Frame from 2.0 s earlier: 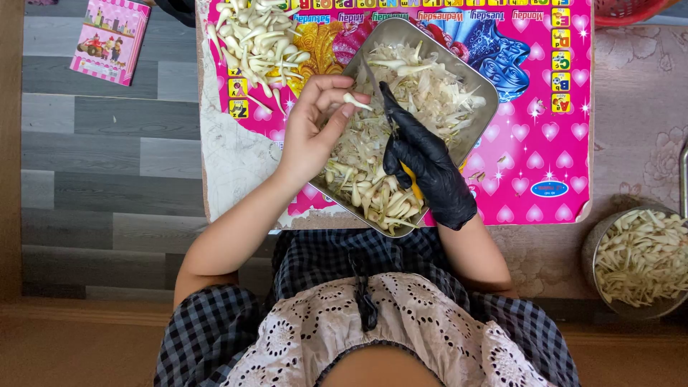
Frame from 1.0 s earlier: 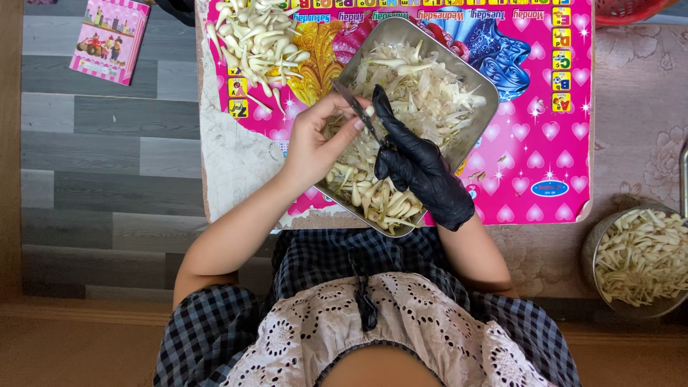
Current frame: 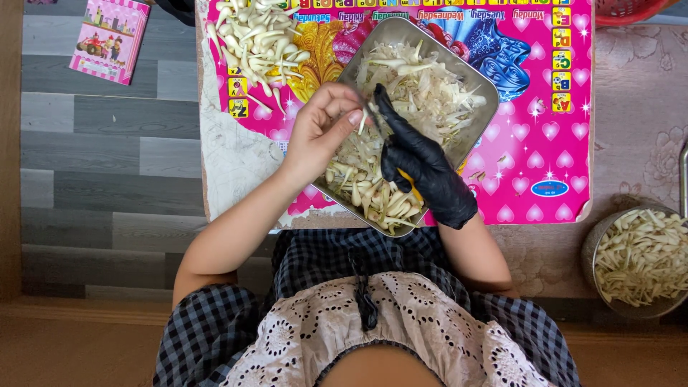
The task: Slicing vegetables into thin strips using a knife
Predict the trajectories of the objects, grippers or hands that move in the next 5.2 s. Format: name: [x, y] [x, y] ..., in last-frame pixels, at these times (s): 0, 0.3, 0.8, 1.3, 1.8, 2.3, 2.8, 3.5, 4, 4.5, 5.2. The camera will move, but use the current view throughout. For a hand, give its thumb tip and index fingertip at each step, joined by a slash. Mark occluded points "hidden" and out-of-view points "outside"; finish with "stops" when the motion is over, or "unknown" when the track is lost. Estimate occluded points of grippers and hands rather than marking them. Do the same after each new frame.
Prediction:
left hand: [358, 114]/[361, 96] [368, 126]/[369, 105] [369, 130]/[373, 114] [368, 124]/[376, 102] [366, 122]/[371, 110] [361, 116]/[359, 91] [354, 116]/[358, 99] [355, 116]/[362, 99] [360, 118]/[366, 109] [358, 118]/[362, 113] [354, 118]/[361, 112]
right hand: [388, 151]/[380, 112] [382, 153]/[375, 114] [387, 151]/[379, 119] [384, 154]/[375, 113] [383, 146]/[377, 111] [380, 159]/[365, 128] [378, 155]/[373, 121] [376, 160]/[355, 142] [389, 146]/[382, 110] [381, 149]/[373, 120] [376, 149]/[373, 113]

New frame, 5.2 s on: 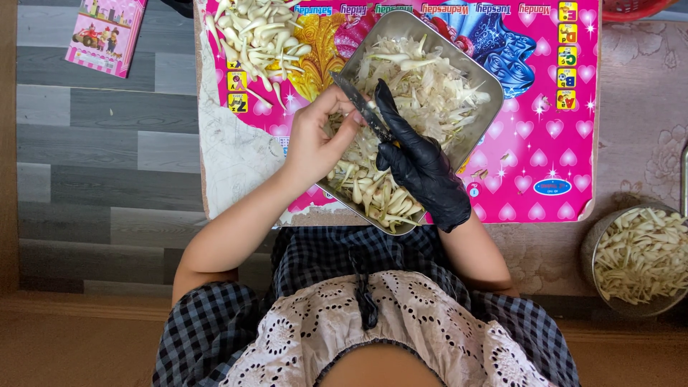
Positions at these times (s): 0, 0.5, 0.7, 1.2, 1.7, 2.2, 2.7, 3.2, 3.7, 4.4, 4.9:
yellow-handled knife: [384, 135] [389, 126] [392, 126] [384, 134] [396, 123] [383, 136] [396, 124] [383, 135] [396, 125] [385, 134] [388, 128]
left hand: [357, 113]/[364, 107] [363, 115]/[372, 104] [361, 112]/[369, 100] [359, 115]/[361, 104] [364, 112]/[365, 100] [362, 116]/[361, 105] [368, 114]/[368, 97] [366, 118]/[363, 106] [366, 116]/[366, 106] [363, 115]/[367, 105] [354, 108]/[373, 95]
right hand: [379, 146]/[376, 108] [386, 139]/[381, 102] [390, 140]/[390, 99] [382, 148]/[380, 109] [392, 140]/[388, 100] [381, 151]/[380, 110] [398, 139]/[392, 101] [387, 150]/[380, 109] [400, 139]/[394, 103] [389, 149]/[380, 113] [393, 144]/[383, 114]

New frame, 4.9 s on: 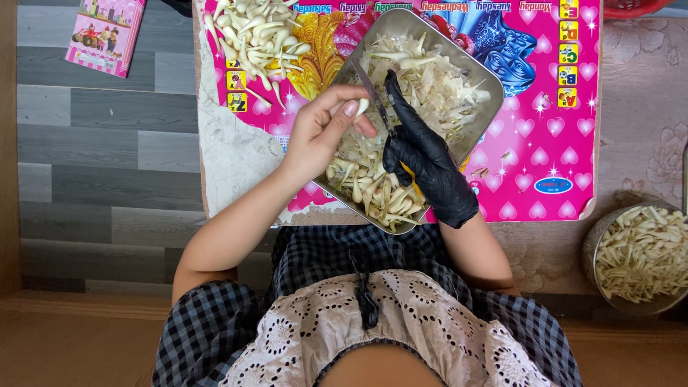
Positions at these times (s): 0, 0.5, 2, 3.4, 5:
yellow-handled knife: [388, 127] [393, 124] [417, 130] [433, 103] [428, 114]
small white garlic clove: [362, 105] [212, 8] hidden hidden hidden
left hand: [354, 106]/[373, 94] [198, 7]/[191, 7] [345, 88]/[348, 89] [380, 117]/[395, 101] outside
right hand: [393, 143]/[383, 113] [392, 140]/[393, 88] [403, 128]/[420, 71] [431, 115]/[415, 85] [430, 119]/[411, 81]

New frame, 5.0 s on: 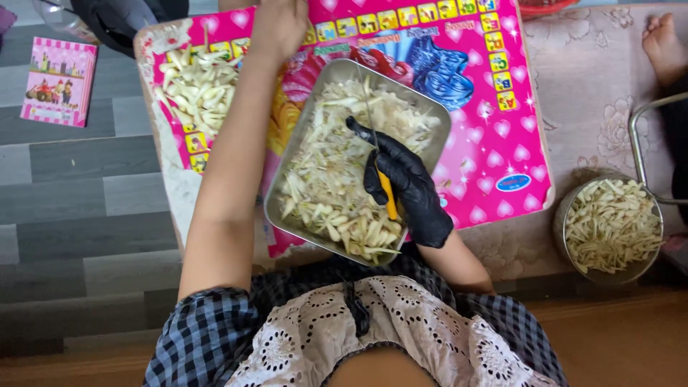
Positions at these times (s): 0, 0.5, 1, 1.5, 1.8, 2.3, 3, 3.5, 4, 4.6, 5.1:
yellow-handled knife: [377, 153] [376, 140] [393, 131] [359, 157] [357, 161] [353, 160] [355, 165] [370, 154] [357, 169] stops
long-stemmed garlic clove: hidden hidden [349, 105] [347, 125] [347, 129] [347, 134] [350, 140] [346, 144] [350, 141] [342, 138] [348, 144]
left hand: outside/[300, 2] outside/[307, 9] [340, 115]/[348, 87] [340, 135]/[350, 125] [332, 133]/[349, 116] [336, 137]/[347, 125] [337, 143]/[349, 138] [333, 146]/[351, 134] [338, 148]/[352, 129] [339, 140]/[345, 126] [337, 145]/[348, 135]
right hand: [379, 159]/[357, 124] [374, 149]/[358, 115] [390, 143]/[378, 108] [356, 173]/[359, 128] [353, 175]/[356, 133] [349, 173]/[347, 131] [354, 180]/[355, 139] [373, 167]/[376, 119] [354, 181]/[357, 141] [357, 177]/[354, 137] [357, 173]/[356, 132]

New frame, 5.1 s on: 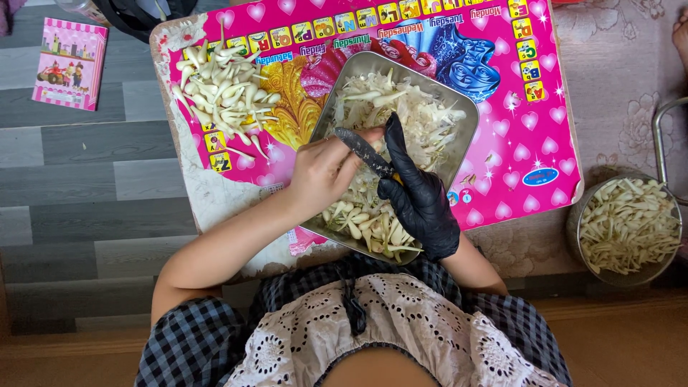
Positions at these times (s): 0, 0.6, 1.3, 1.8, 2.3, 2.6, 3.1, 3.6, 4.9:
long-stemmed garlic clove: [376, 145] [378, 144] [379, 162] [379, 149] [371, 151] [372, 147] [377, 145] [377, 149] [364, 141]
left hand: [364, 147]/[377, 136] [363, 150]/[375, 139] [369, 159]/[382, 151] [372, 145]/[382, 137] [371, 148]/[376, 141] [369, 145]/[376, 134] stops
right hand: [386, 177]/[387, 134] [387, 180]/[388, 141] [392, 173]/[402, 123] [386, 185]/[388, 140] [390, 181]/[386, 140] [390, 175]/[382, 134] [397, 177]/[386, 137] [395, 176]/[380, 143] [394, 180]/[387, 135]

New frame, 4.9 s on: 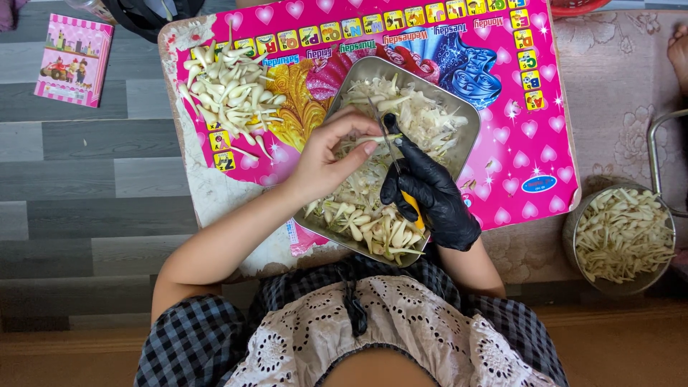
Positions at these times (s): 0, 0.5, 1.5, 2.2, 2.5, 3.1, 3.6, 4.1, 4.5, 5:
yellow-handled knife: [394, 163] [395, 162] [408, 149] [406, 147] [400, 150] [404, 150] [404, 151] [412, 150] [412, 150] [400, 150]
long-stemmed garlic clove: [371, 141] [370, 143] [379, 128] [373, 130] [371, 134] [379, 144] [380, 150] [384, 144] [392, 158] [338, 84]
left hand: [376, 142]/[384, 131] [375, 144]/[386, 136] [373, 133]/[382, 108] [371, 125]/[377, 108] [367, 127]/[373, 108] [378, 142]/[386, 129] [378, 144]/[386, 132] [379, 145]/[391, 136] [390, 160]/[403, 153] [331, 94]/[327, 63]
right hand: [399, 179]/[392, 136] [399, 180]/[394, 137] [407, 163]/[405, 121] [408, 162]/[415, 108] [405, 166]/[411, 111] [401, 168]/[402, 118] [401, 169]/[400, 129] [406, 165]/[403, 124] [400, 162]/[403, 131] [398, 164]/[400, 121]

